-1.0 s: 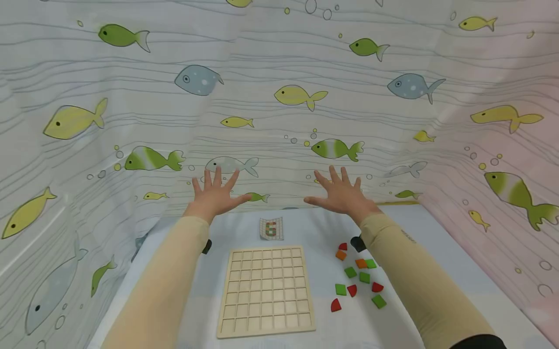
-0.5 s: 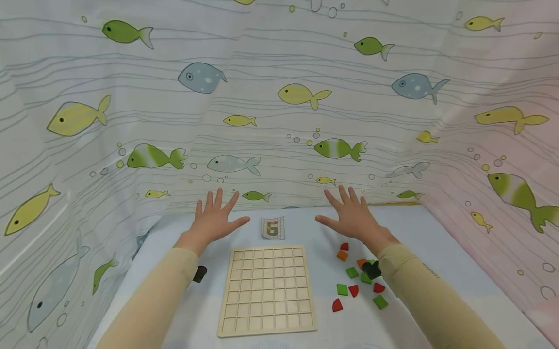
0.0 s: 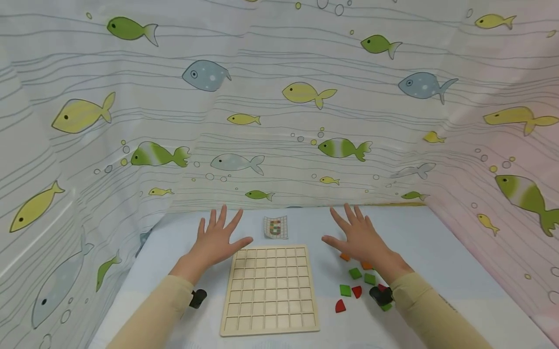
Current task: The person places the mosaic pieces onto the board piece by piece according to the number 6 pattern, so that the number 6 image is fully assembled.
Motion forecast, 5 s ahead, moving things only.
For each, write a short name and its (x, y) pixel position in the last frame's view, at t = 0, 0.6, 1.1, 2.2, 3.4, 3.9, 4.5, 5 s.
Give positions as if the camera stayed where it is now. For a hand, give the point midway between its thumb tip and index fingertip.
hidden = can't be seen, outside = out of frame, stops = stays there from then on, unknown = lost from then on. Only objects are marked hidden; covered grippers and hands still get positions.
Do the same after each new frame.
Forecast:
red quarter-circle mosaic piece: (357, 291) (357, 291) (357, 291) (357, 291) (358, 285) (344, 271) (307, 257) (287, 256)
left hand: (239, 226) (238, 250) (231, 279) (225, 305) stops
right hand: (324, 225) (332, 245) (341, 257) (351, 286) (353, 290) (337, 276) (299, 261) (278, 262)

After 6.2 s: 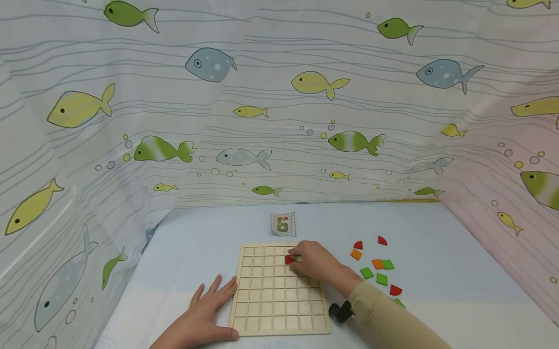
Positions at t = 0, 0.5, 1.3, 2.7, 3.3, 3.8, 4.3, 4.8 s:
orange square mosaic piece: (378, 264) (378, 264) hidden (377, 263) (373, 260) (354, 255) (324, 255) (298, 258)
right hand: (284, 261) (305, 259) (352, 262) (374, 270) (369, 264) (350, 259) (319, 260) (293, 263)

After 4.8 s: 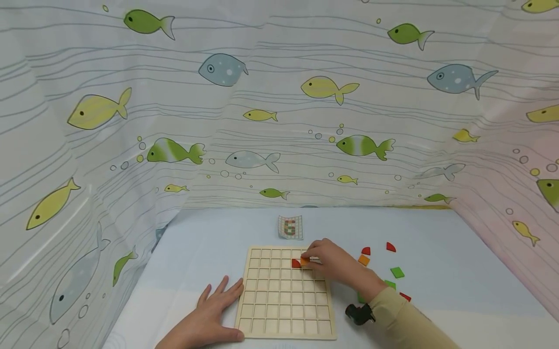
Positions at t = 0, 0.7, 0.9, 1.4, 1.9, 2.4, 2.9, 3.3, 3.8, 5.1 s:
orange square mosaic piece: (305, 262) (288, 263) stops
red quarter-circle mosaic piece: (366, 251) (366, 251) (366, 251) (366, 251) (366, 251) (366, 251) (366, 251) (366, 251) (366, 251) (330, 245)
right hand: (300, 266) (281, 266) (279, 267) (279, 268) (288, 264) (312, 256) (341, 250) (357, 247) (363, 255) (326, 250)

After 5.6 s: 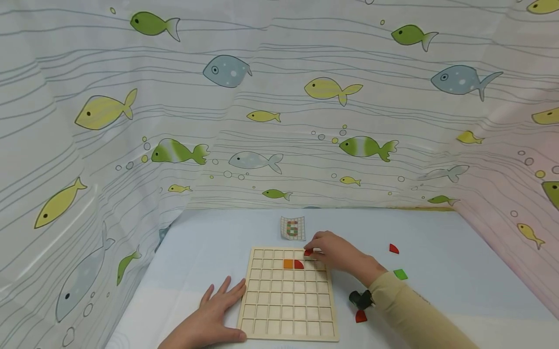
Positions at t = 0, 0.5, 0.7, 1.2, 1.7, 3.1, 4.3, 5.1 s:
red quarter-circle mosaic piece: (308, 252) (288, 258) (283, 261) (277, 264) stops
right hand: (303, 257) (284, 262) (277, 263) (271, 270) (272, 269) (317, 265) (366, 293) (362, 305)

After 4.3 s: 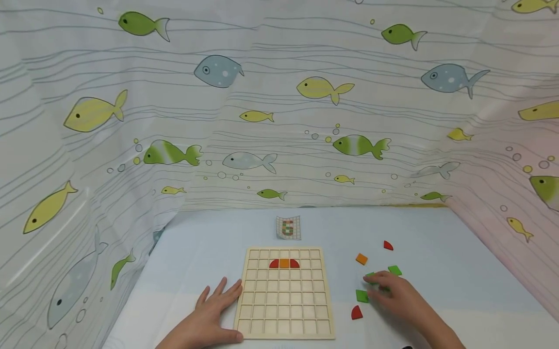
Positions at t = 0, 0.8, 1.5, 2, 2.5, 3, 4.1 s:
green square mosaic piece: (362, 296) (362, 296) (358, 286) (340, 278) (317, 272) (301, 272) (275, 272)
right hand: (361, 290) (357, 302) (354, 293) (336, 284) (313, 275) (296, 274) (268, 276)

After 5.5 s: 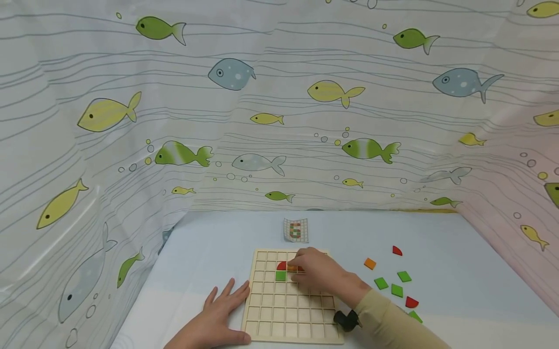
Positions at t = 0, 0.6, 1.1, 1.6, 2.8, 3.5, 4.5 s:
orange square mosaic piece: (369, 264) (369, 264) hidden hidden (370, 264) (369, 265) (332, 260)
right hand: (285, 276) (306, 271) (331, 267) (350, 264) (365, 269) (365, 270) (327, 267)

